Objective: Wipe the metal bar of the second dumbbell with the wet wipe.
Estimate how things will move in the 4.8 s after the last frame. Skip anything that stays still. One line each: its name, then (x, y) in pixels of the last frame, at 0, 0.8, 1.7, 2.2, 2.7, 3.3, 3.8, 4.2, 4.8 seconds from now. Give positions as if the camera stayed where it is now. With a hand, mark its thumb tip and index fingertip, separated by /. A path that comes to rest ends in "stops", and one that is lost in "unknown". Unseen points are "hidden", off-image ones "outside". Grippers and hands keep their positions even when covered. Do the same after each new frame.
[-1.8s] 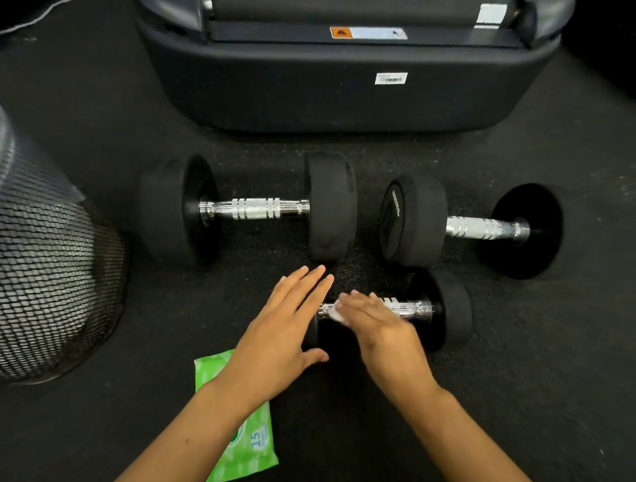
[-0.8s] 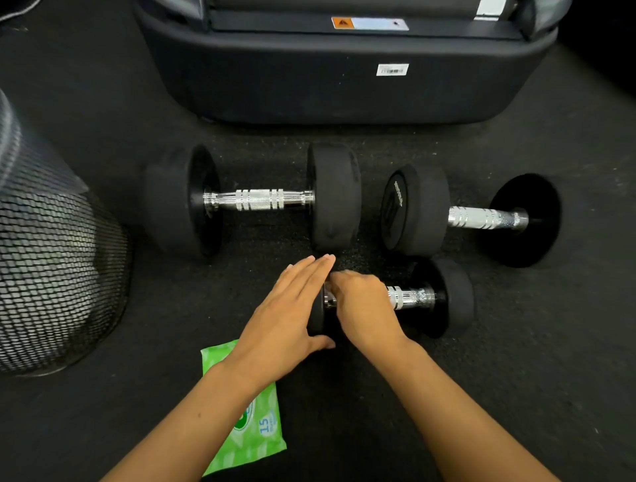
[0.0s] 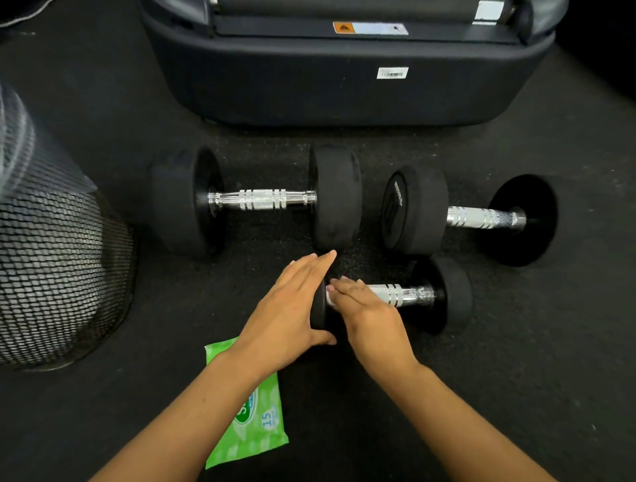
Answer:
white wet wipe: (331, 294) (334, 285) (327, 285) (329, 289) (337, 295) (356, 293) (380, 300) (395, 297) (420, 298)
left hand: (340, 341)/(336, 248) (341, 339)/(338, 249) (338, 343)/(335, 248) (329, 343)/(337, 259) (333, 343)/(338, 260) (335, 342)/(340, 258) (380, 330)/(372, 255) (385, 304)/(393, 284) (419, 304)/(423, 302)
right hand: (341, 309)/(331, 287) (337, 276)/(338, 288) (337, 280)/(331, 279) (344, 281)/(335, 281) (359, 306)/(342, 288) (378, 295)/(358, 281) (397, 309)/(373, 296) (429, 295)/(425, 271) (432, 298)/(445, 260)

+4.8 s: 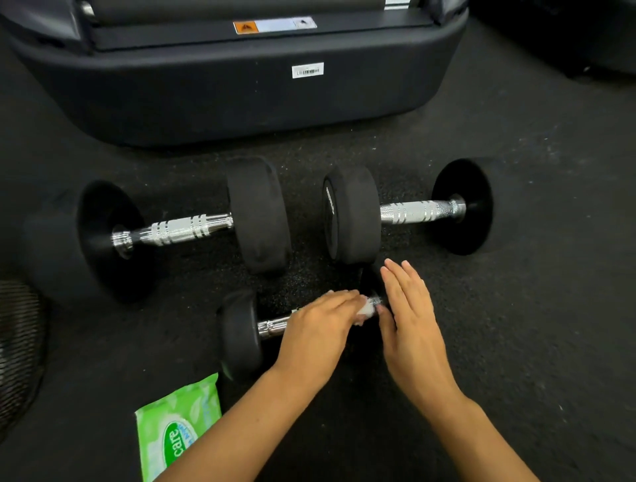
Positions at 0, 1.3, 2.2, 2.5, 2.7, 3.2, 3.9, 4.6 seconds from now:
white wet wipe: (366, 310) (376, 310) (374, 298) (374, 310) (376, 306) (368, 291) (366, 318) (369, 293)
left hand: (364, 319)/(371, 313) (361, 315)/(367, 300) (373, 291)/(363, 300) (356, 317)/(365, 300) (370, 309)/(368, 300) (369, 279)/(355, 288) (353, 323)/(362, 300) (371, 278)/(359, 301)

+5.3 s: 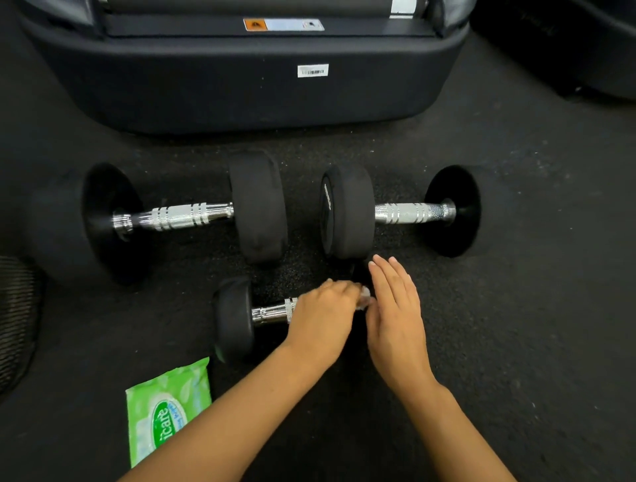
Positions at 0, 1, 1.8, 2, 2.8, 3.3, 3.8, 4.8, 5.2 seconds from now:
white wet wipe: (364, 297) (348, 307) (341, 307) (330, 308) (294, 311) (262, 312) (264, 305) (284, 304) (264, 315)
left hand: (360, 298)/(357, 297) (346, 313)/(347, 292) (340, 316)/(341, 292) (337, 314)/(331, 260) (272, 350)/(255, 281) (272, 352)/(256, 278) (275, 355)/(258, 277) stops
right hand: (376, 296)/(373, 262) (374, 296)/(372, 260) (366, 298)/(369, 262) (333, 316)/(335, 297) (312, 318)/(299, 300) (273, 324)/(264, 306) (274, 314)/(265, 305) (293, 307)/(284, 298) (280, 334)/(272, 302)

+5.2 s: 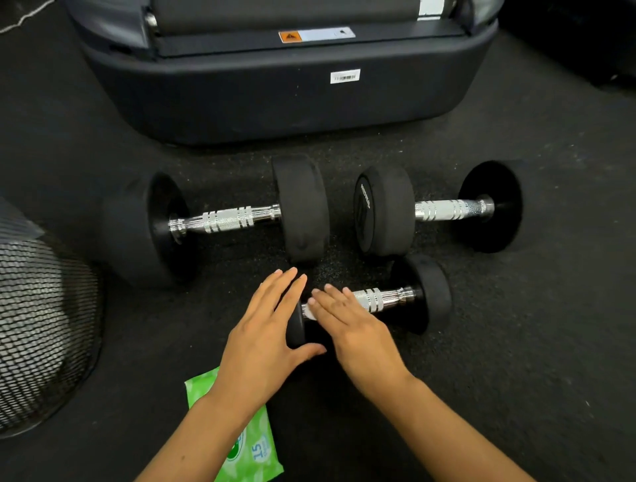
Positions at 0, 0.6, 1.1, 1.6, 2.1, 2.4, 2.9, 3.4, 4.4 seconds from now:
white wet wipe: (310, 311) (338, 307) (357, 292) (372, 304) (396, 302) (399, 283) (406, 296) (404, 291) (399, 282)
left hand: (324, 350)/(303, 275) (326, 354)/(303, 275) (324, 352)/(302, 275) (397, 322)/(374, 269) (382, 313)/(392, 293) (398, 271)/(382, 290) (408, 293)/(404, 300) (399, 285)/(397, 292) (397, 273)/(391, 289)
right hand: (327, 329)/(316, 299) (366, 319)/(346, 294) (361, 297)/(352, 292) (387, 303)/(369, 288) (425, 298)/(428, 259) (427, 298)/(430, 261) (425, 299)/(429, 261) (426, 298)/(430, 260) (419, 296)/(422, 262)

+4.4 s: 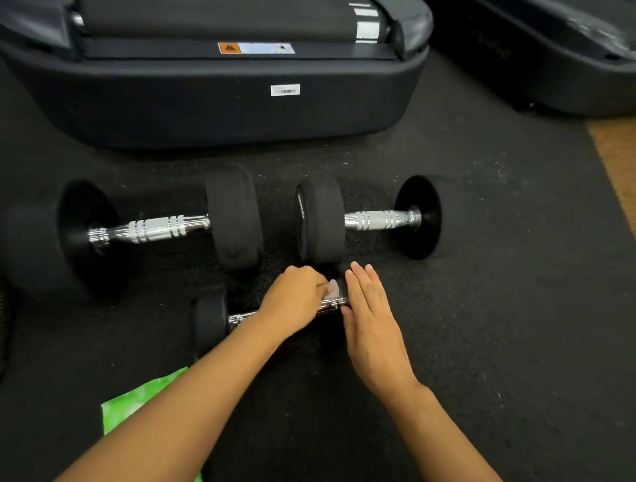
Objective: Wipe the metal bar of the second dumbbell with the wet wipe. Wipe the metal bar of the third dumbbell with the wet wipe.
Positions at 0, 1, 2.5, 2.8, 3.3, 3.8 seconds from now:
white wet wipe: (332, 290) (323, 308) (345, 213) (337, 214) (340, 217) (337, 222)
left hand: (329, 282)/(325, 297) (325, 315)/(327, 296) (352, 231)/(338, 177) (353, 230)/(338, 178) (355, 231)/(341, 176) (356, 232)/(345, 173)
right hand: (345, 304)/(350, 270) (342, 316)/(342, 273) (350, 212)/(338, 205) (344, 218)/(342, 220) (342, 209)/(338, 217) (354, 231)/(337, 214)

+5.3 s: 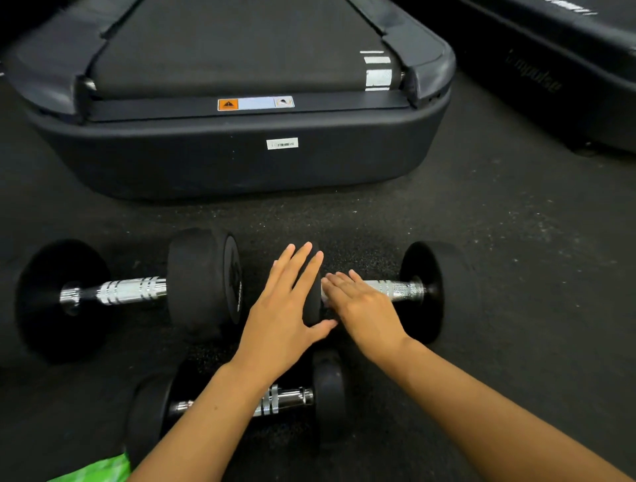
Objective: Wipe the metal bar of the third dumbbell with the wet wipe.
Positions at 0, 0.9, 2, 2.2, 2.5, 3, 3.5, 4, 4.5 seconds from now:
white wet wipe: (326, 292) (332, 288) (334, 287) (346, 282) (341, 284) (343, 295) (347, 287) (351, 289) (372, 293)
left hand: (334, 322)/(319, 251) (335, 322)/(320, 249) (335, 323)/(321, 250) (335, 321)/(321, 249) (337, 321)/(323, 249) (335, 323)/(321, 250) (337, 321)/(323, 249) (337, 319)/(321, 249) (389, 311)/(372, 260)
right hand: (339, 309)/(329, 285) (344, 289)/(324, 278) (344, 289)/(331, 285) (352, 282)/(346, 280) (349, 282)/(341, 280) (365, 303)/(340, 286) (359, 291)/(344, 286) (375, 303)/(353, 280) (389, 291)/(373, 286)

